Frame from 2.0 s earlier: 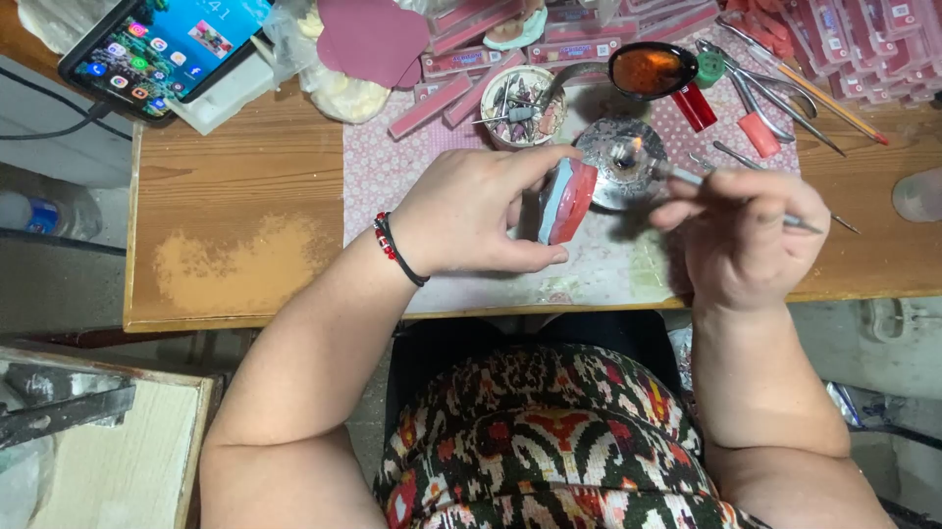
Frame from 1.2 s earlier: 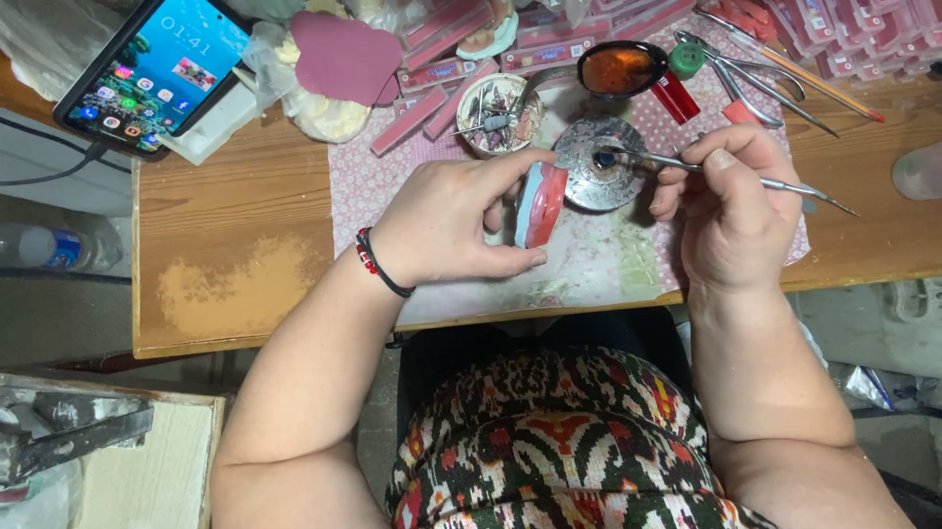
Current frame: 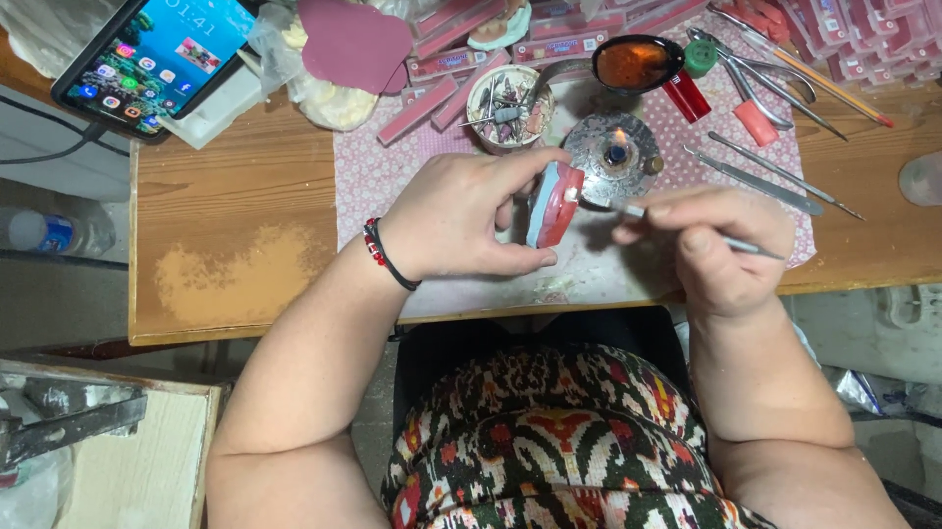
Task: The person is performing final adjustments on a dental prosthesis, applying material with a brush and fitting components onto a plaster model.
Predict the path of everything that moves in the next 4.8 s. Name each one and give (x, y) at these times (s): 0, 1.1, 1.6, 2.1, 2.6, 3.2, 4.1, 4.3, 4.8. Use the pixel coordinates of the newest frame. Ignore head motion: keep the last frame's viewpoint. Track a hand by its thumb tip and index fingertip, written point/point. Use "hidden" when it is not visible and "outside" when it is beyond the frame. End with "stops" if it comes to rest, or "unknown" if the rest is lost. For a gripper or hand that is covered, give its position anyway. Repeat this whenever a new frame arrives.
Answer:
metal wax spatula: (680, 225) (669, 214) (741, 140) (728, 108) (665, 203) (661, 232) (679, 215) (668, 230) (674, 196)
left hand: (550, 258)/(569, 162) (549, 260)/(570, 164) (550, 256)/(572, 157) (548, 254)/(564, 154) (547, 258)/(550, 162) (550, 259)/(553, 168) (548, 265)/(565, 175) (548, 263)/(563, 167) (546, 258)/(569, 157)
right hand: (685, 235)/(654, 215) (683, 227)/(656, 201) (763, 134)/(737, 126) (746, 97)/(726, 94) (677, 213)/(659, 196) (670, 242)/(647, 230) (700, 234)/(680, 211) (684, 248)/(662, 226) (693, 211)/(673, 185)

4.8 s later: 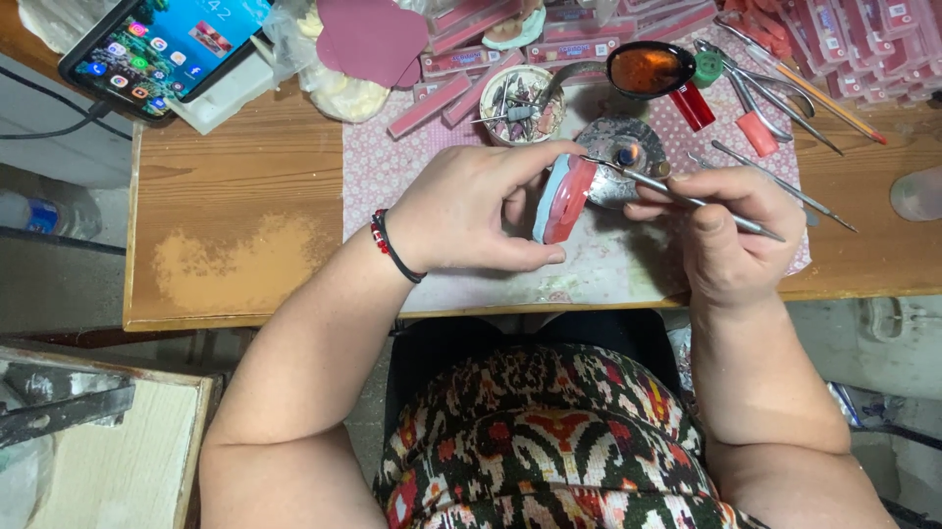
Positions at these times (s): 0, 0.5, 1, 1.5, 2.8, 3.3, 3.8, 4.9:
blue dental model with pink wax rim: (564, 198) (563, 200) (565, 199) (563, 192) (558, 194) (557, 194) (557, 196) (542, 156)
metal wax spatula: (683, 197) (666, 238) (684, 219) (717, 180) (668, 223) (667, 231) (671, 236) (726, 166)
left hand: (556, 253)/(583, 154) (554, 251)/(585, 155) (537, 238)/(593, 146) (546, 237)/(585, 139) (553, 250)/(557, 176) (553, 250)/(557, 185) (554, 252)/(565, 183) (542, 190)/(569, 120)
right hand: (703, 211)/(682, 186) (677, 264)/(657, 235) (702, 245)/(685, 208) (729, 192)/(711, 167) (683, 237)/(665, 220) (680, 246)/(658, 229) (686, 253)/(661, 235) (728, 149)/(719, 153)

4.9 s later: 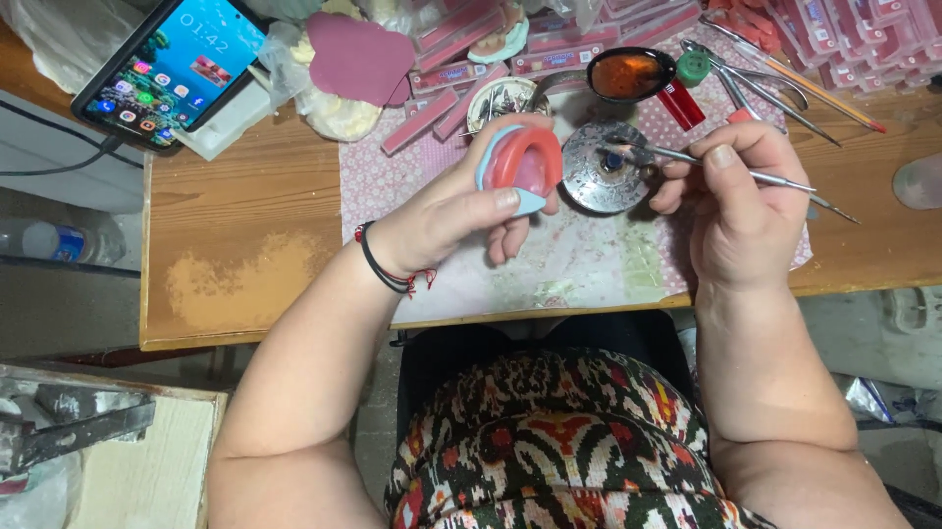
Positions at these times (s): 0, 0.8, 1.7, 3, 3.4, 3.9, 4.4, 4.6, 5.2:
blue dental model with pink wax rim: (521, 166) (527, 187) (545, 203) (548, 206) (549, 204) (546, 201) stops
metal wax spatula: (709, 165) (719, 168) (667, 232) (653, 228) (664, 207) (650, 237) (724, 118) (720, 121) (643, 234)
left hand: (519, 200)/(548, 129) (534, 228)/(541, 147) (531, 242)/(549, 158) (535, 247)/(551, 159) (532, 245)/(554, 152) (535, 243)/(552, 152) (546, 237)/(550, 154) (543, 242)/(550, 161) (537, 249)/(543, 168)
right hand: (709, 148)/(703, 153) (721, 148)/(707, 157) (681, 248)/(650, 227) (656, 245)/(636, 222) (673, 216)/(651, 192) (654, 262)/(630, 234) (729, 106)/(712, 103) (737, 114)/(717, 108) (653, 245)/(633, 231)

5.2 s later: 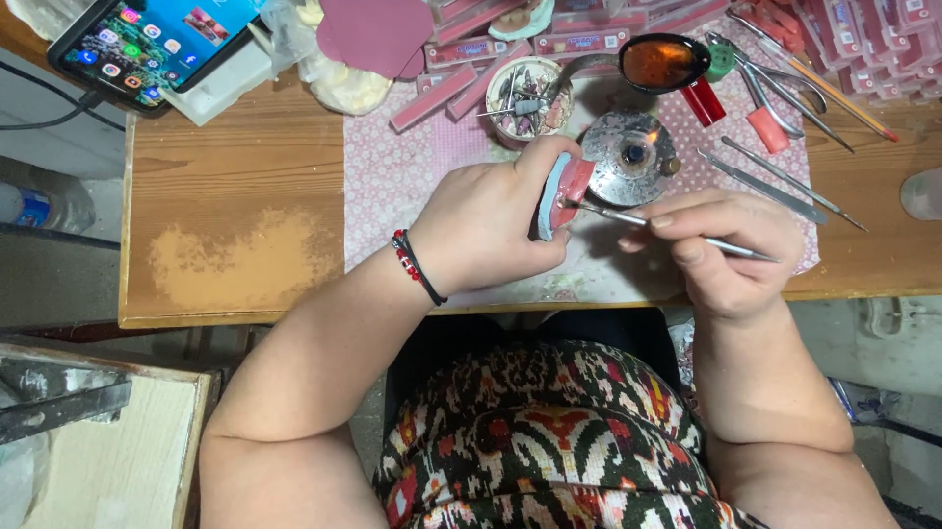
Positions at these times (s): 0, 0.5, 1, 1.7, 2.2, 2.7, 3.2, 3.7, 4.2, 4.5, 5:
metal wax spatula: (671, 231) (670, 238) (673, 239) (740, 177) (750, 175) (751, 176) (752, 176) (738, 203) (679, 233) stops
right hand: (681, 243)/(659, 227) (677, 253)/(656, 236) (681, 257)/(655, 236) (764, 185)/(732, 159) (742, 165)/(734, 159) (744, 168)/(736, 162) (743, 167)/(733, 161) (737, 195)/(712, 191) (680, 241)/(646, 225) stops

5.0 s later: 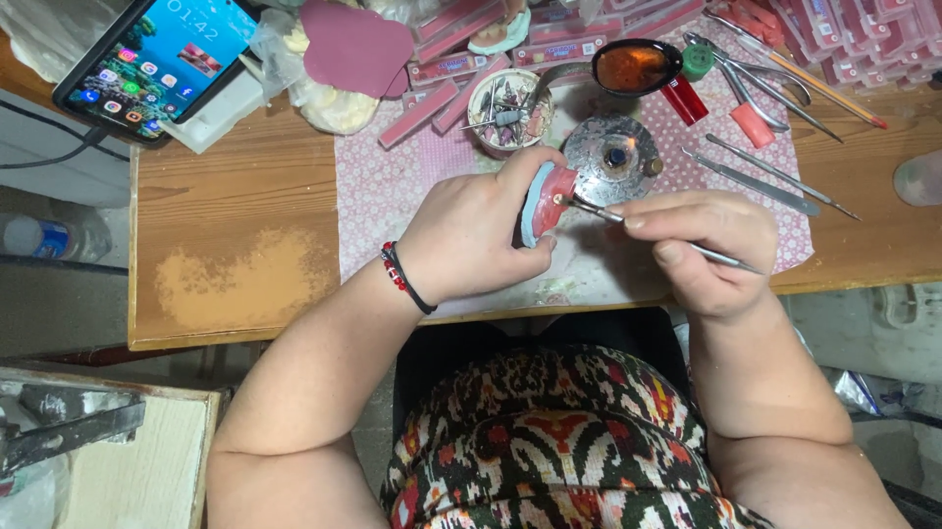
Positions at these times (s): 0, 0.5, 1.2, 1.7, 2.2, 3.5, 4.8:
metal wax spatula: (662, 235) (659, 220) (644, 248) (738, 117) (665, 211) (651, 234) (640, 243)
right hand: (659, 246)/(633, 229) (662, 231)/(634, 207) (642, 264)/(616, 240) (733, 103)/(719, 97) (668, 217)/(650, 206) (654, 243)/(639, 229) (638, 262)/(624, 239)

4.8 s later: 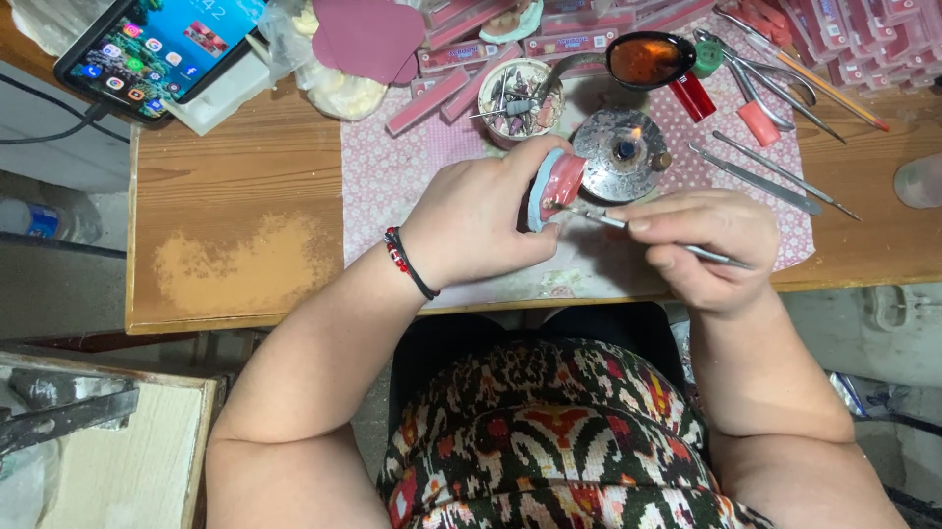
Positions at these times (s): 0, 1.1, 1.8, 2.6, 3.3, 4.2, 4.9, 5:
metal wax spatula: (652, 235) (761, 128) (787, 172) (734, 175) (660, 227) (727, 170) (667, 245) (667, 243)
left hand: (560, 229)/(564, 144) (556, 214)/(575, 129) (548, 208)/(568, 125) (533, 214)/(570, 126) (541, 223)/(570, 128) (548, 221)/(569, 131) (558, 210)/(594, 131) (563, 210)/(595, 130)
right hand: (650, 254)/(635, 230) (763, 124)/(748, 113) (756, 151)/(744, 153) (717, 161)/(704, 157) (658, 242)/(638, 221) (727, 150)/(709, 157) (679, 272)/(650, 239) (675, 269)/(649, 236)

